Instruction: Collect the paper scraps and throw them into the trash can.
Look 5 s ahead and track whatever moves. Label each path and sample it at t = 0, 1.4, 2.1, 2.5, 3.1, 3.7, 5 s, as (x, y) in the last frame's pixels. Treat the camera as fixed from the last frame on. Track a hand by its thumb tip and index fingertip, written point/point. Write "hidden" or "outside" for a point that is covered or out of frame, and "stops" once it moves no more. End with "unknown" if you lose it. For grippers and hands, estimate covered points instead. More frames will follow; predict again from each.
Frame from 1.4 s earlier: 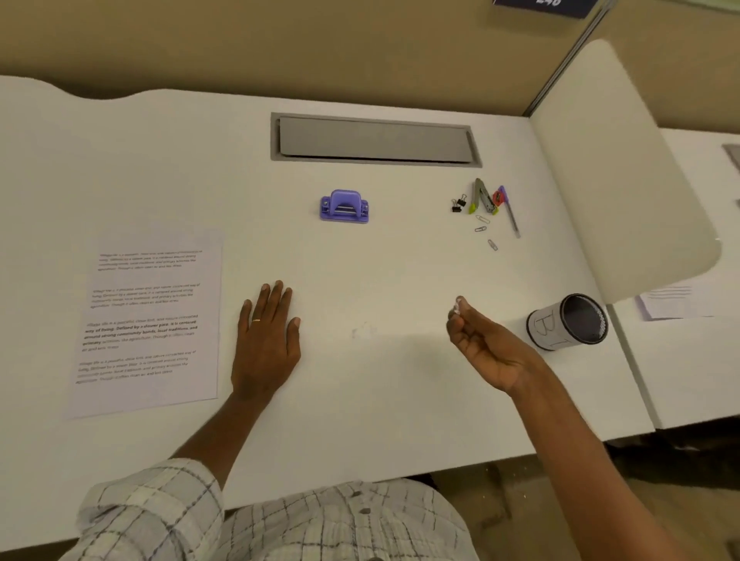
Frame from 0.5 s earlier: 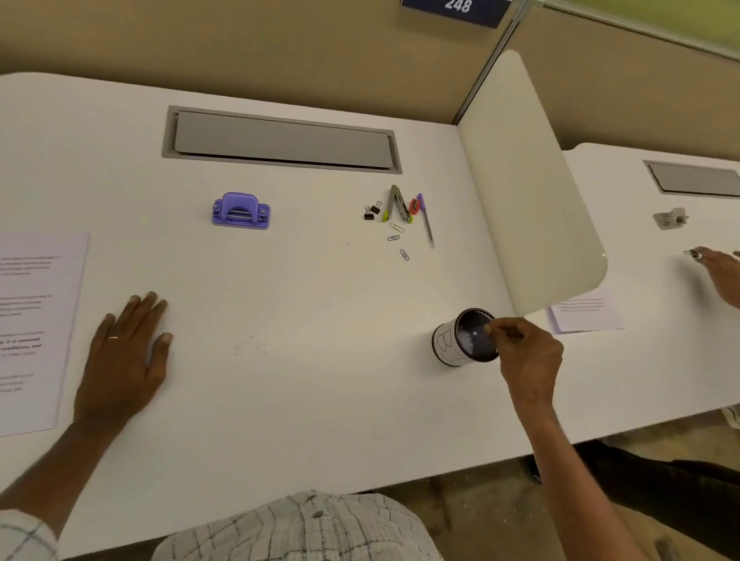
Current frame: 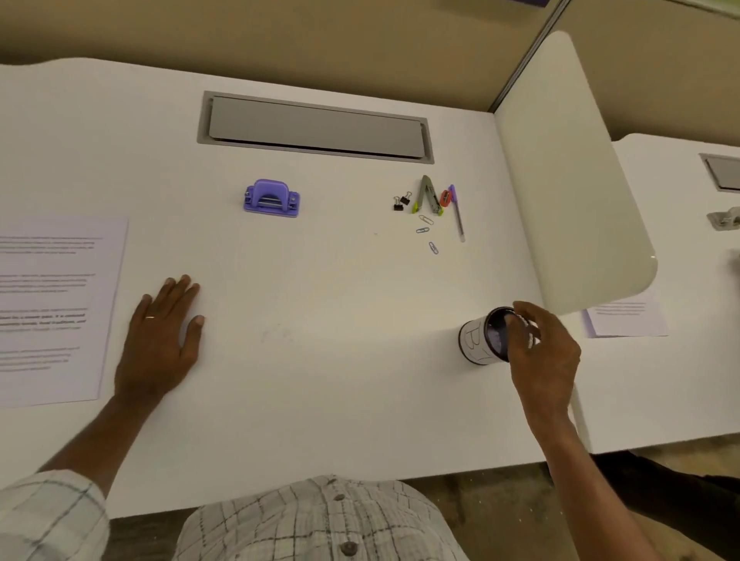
pinch of tiny white paper scraps: (274, 332) (274, 332) (274, 332) (254, 309) (278, 329) (276, 338) (526, 330)
right hand: (516, 319)/(519, 305) (333, 344)/(364, 312) (308, 321)/(295, 296) (278, 328)/(250, 301) (274, 352)/(273, 328) (277, 340)/(273, 339) (530, 332)/(526, 324)

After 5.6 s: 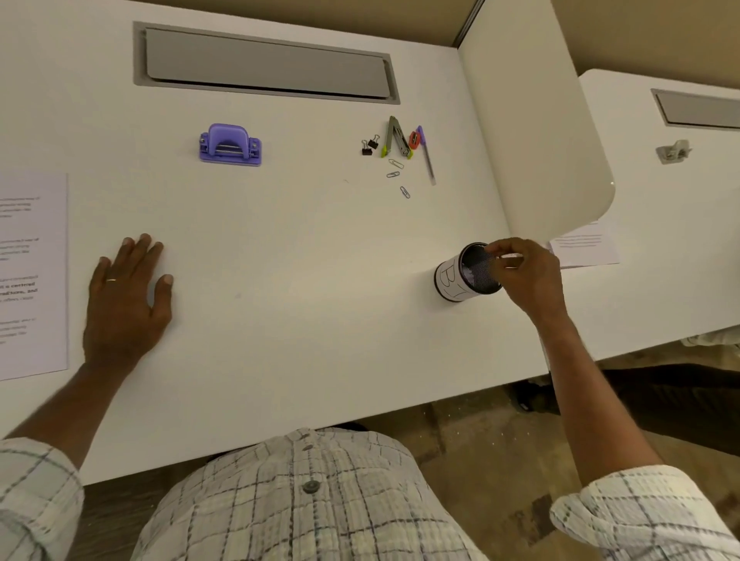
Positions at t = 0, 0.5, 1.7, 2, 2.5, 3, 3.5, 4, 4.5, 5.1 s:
pinch of tiny white paper scraps: (238, 295) (238, 295) (244, 304) (275, 295) (258, 287) (252, 301) (264, 282) (264, 293) (259, 295) (251, 307)
right hand: (496, 267)/(488, 253) (413, 265)/(420, 242) (266, 315)/(256, 293) (296, 297)/(289, 286) (277, 292)/(268, 280) (264, 308)/(264, 293) (284, 279)/(276, 284) (277, 289)/(274, 287) (266, 292)/(272, 293) (262, 304)/(262, 304)

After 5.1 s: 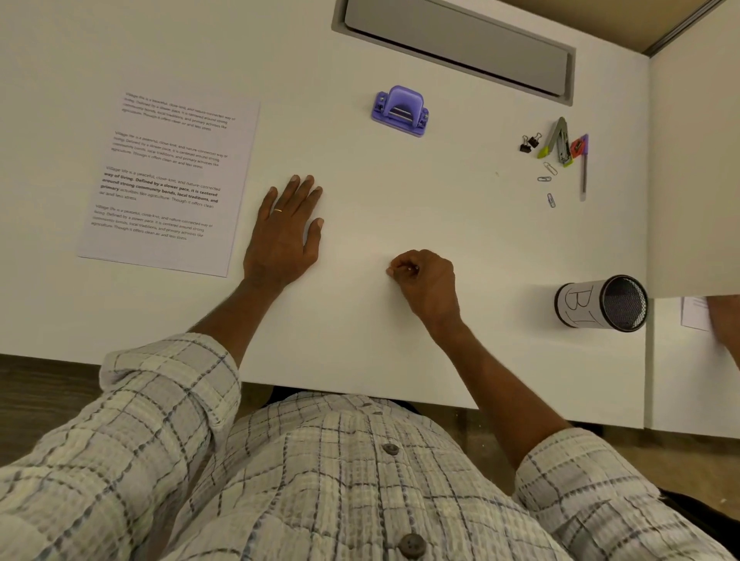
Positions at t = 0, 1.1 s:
pinch of tiny white paper scraps: (390, 272) (615, 284)
right hand: (394, 271)/(394, 271) (636, 280)/(626, 277)

